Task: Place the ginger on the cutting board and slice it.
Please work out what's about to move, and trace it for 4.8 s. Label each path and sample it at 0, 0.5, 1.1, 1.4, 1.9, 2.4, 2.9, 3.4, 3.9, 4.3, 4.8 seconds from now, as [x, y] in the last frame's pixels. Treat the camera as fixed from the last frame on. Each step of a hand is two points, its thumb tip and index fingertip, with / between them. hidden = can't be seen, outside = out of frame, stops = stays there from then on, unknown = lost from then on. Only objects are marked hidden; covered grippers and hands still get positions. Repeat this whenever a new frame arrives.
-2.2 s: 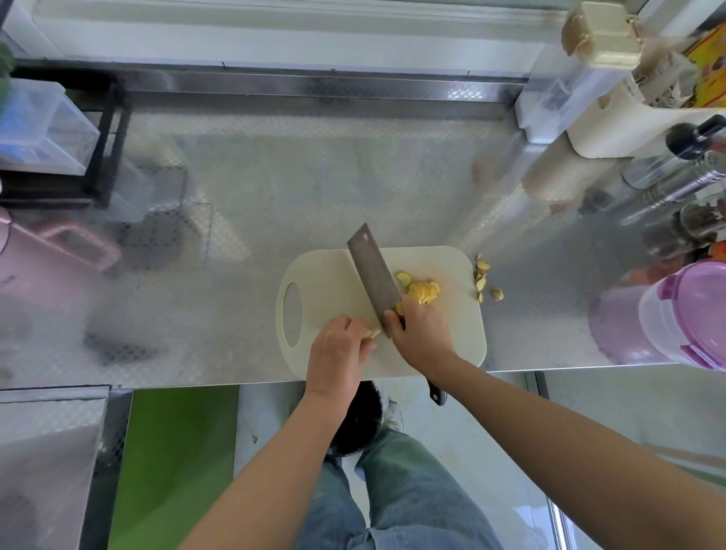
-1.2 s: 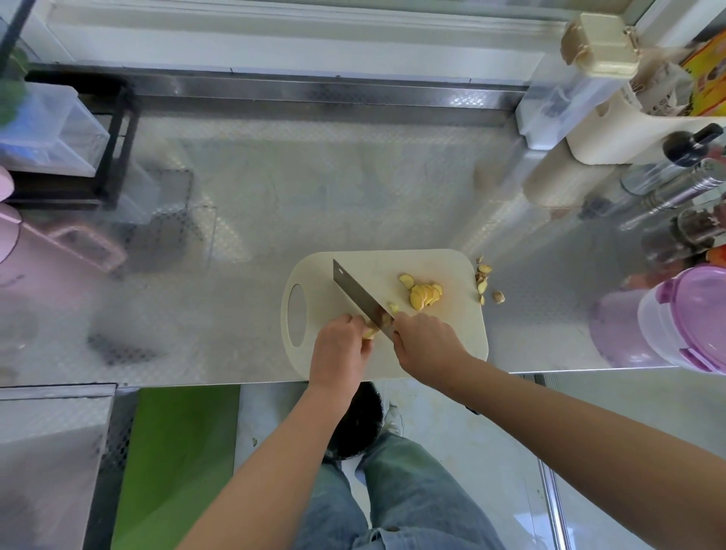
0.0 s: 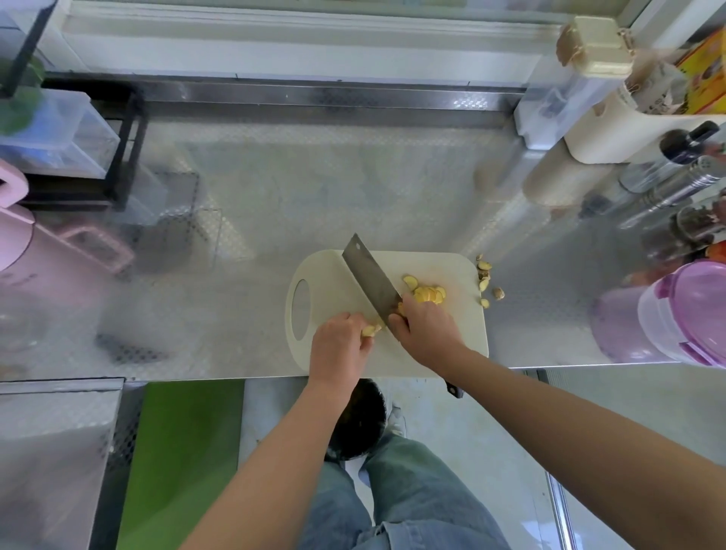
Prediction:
steel cleaver with black handle: [374, 284] [369, 300] [366, 304] [365, 305] [371, 304] [364, 305] [375, 290] [372, 292] [356, 287] [370, 284] [363, 300]
left hand: [368, 337]/[362, 334] [367, 345]/[360, 342] [367, 346]/[361, 338] [371, 339]/[364, 331] [366, 344]/[360, 337] [376, 340]/[367, 330] [365, 331]/[360, 327] [359, 321]/[353, 331] [362, 327]/[353, 331] [362, 338]/[356, 329] [362, 324]/[357, 322]
right hand: [393, 311]/[404, 313] [393, 324]/[403, 327] [395, 334]/[396, 327] [395, 333]/[396, 327] [395, 331]/[404, 332] [398, 335]/[395, 322] [396, 323]/[407, 324] [394, 325]/[402, 328] [381, 315]/[387, 314] [393, 314]/[402, 316] [391, 328]/[393, 317]

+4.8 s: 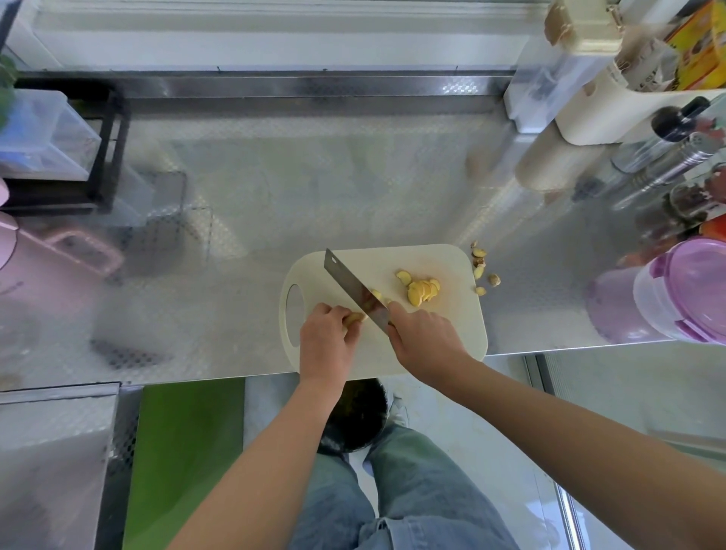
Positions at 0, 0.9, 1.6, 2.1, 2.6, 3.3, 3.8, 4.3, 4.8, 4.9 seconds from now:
steel cleaver with black handle: [358, 293] [347, 275] [355, 294] [343, 287] [338, 286] [346, 294] [344, 288] [361, 283] [348, 296] [356, 293]
left hand: [358, 317]/[353, 315] [355, 319]/[351, 322] [356, 320]/[351, 322] [359, 322]/[352, 323] [358, 328]/[352, 326] [360, 324]/[353, 324] [360, 336]/[354, 333] [356, 333]/[348, 325] [357, 328]/[350, 327] [357, 328]/[351, 328]
right hand: [387, 320]/[389, 309] [368, 302]/[378, 302] [388, 318]/[390, 312] [374, 310]/[375, 298] [374, 310]/[370, 297] [386, 319]/[379, 296] [376, 314]/[374, 295] [382, 309]/[395, 314] [380, 321]/[383, 313] [385, 322]/[382, 306]

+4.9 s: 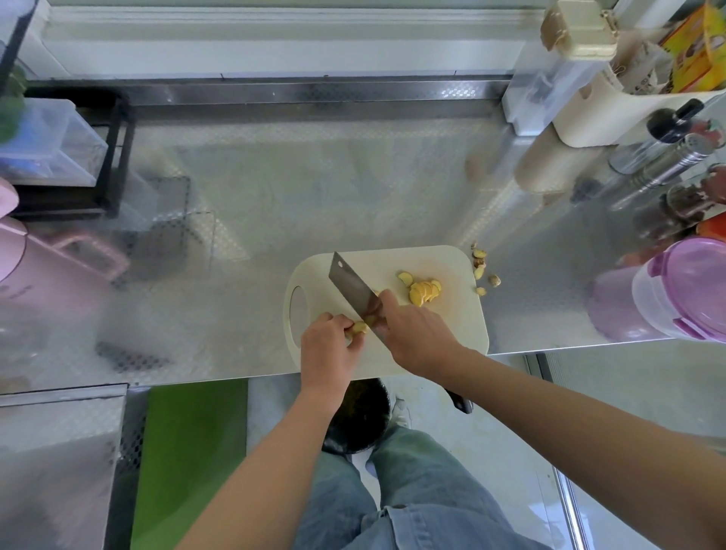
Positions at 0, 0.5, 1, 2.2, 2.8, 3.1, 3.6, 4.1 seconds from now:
steel cleaver with black handle: [358, 294] [357, 295] [351, 295] [344, 290] [352, 292] [353, 297] [345, 292] [347, 294]
right hand: [388, 323]/[385, 307] [393, 321]/[383, 302] [390, 323]/[376, 296] [379, 322]/[370, 305] stops

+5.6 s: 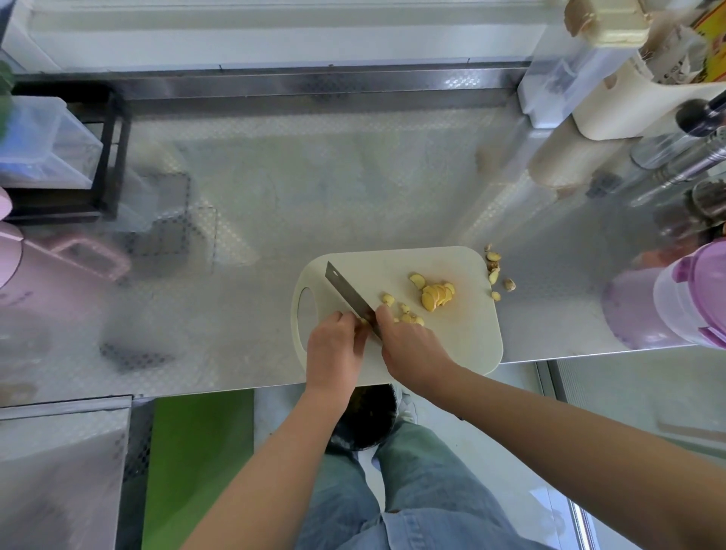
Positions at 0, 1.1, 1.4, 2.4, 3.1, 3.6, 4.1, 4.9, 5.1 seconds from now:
left hand: [362, 327]/[354, 336] [367, 337]/[359, 337] [366, 338]/[359, 340] [361, 328]/[356, 336] [357, 325]/[355, 339] [360, 327]/[357, 337] [369, 344]/[360, 338] [364, 344]/[359, 349] [364, 343]/[358, 351]

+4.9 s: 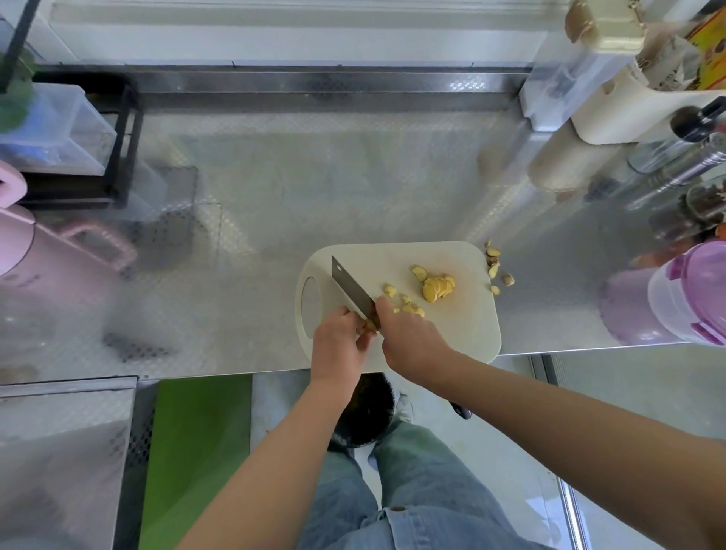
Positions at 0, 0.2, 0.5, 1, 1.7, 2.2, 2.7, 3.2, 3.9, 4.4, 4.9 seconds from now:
steel cleaver with black handle: [358, 296] [354, 289] [365, 282] [361, 298] [356, 295] [356, 296] [348, 288] [367, 289] [361, 301] [352, 290] [361, 305]
right hand: [393, 327]/[382, 312] [388, 324]/[378, 312] [390, 314]/[389, 305] [398, 330]/[387, 316] [392, 331]/[379, 313] [400, 330]/[383, 310] [382, 323]/[371, 309] [393, 321]/[395, 313] [397, 337]/[385, 320] [386, 329]/[378, 317] [401, 349]/[387, 327]

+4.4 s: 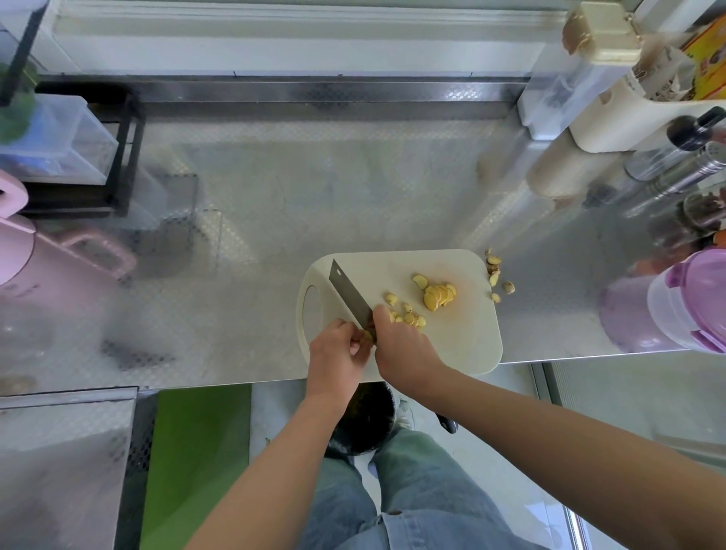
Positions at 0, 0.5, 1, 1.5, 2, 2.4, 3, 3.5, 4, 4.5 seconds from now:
steel cleaver with black handle: [354, 299] [362, 314] [365, 311] [361, 305] [346, 297] [352, 303] [367, 285] [368, 307] [358, 308] [353, 310]
left hand: [364, 340]/[357, 350] [368, 336]/[360, 346] [371, 343]/[361, 341] [363, 328]/[357, 339] [356, 330]/[355, 338] [363, 337]/[358, 335] [372, 344]/[352, 334] [355, 331]/[345, 338] [362, 333]/[355, 335] [360, 337]/[356, 341]
right hand: [388, 338]/[380, 327] [403, 358]/[389, 336] [405, 351]/[391, 333] [400, 344]/[387, 324] [381, 334]/[372, 321] [392, 340]/[378, 326] [391, 324]/[393, 316] [398, 343]/[392, 324] [395, 342]/[386, 329] [395, 343]/[381, 327]

